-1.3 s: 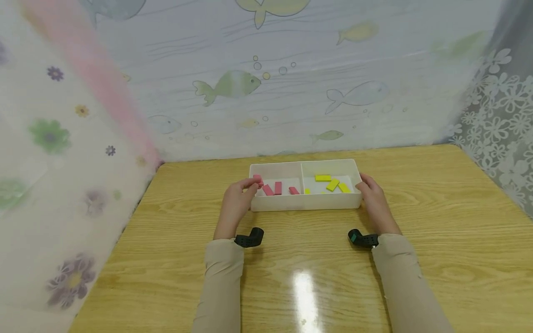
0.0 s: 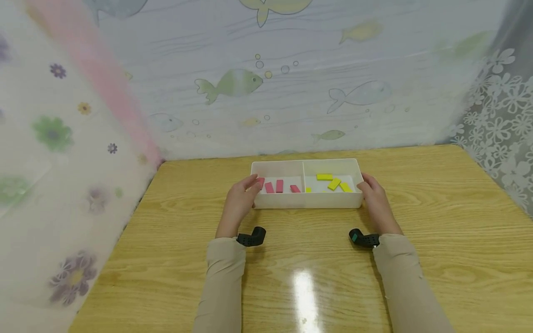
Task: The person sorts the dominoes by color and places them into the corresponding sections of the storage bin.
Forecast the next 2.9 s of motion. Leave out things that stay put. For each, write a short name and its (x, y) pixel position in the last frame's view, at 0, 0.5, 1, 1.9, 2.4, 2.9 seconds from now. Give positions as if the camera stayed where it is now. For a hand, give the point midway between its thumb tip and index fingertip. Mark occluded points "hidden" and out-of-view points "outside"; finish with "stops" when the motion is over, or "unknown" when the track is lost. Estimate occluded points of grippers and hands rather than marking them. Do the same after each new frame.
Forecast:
left hand: (257, 179) (255, 178) (250, 179) (248, 185) (247, 187) unknown

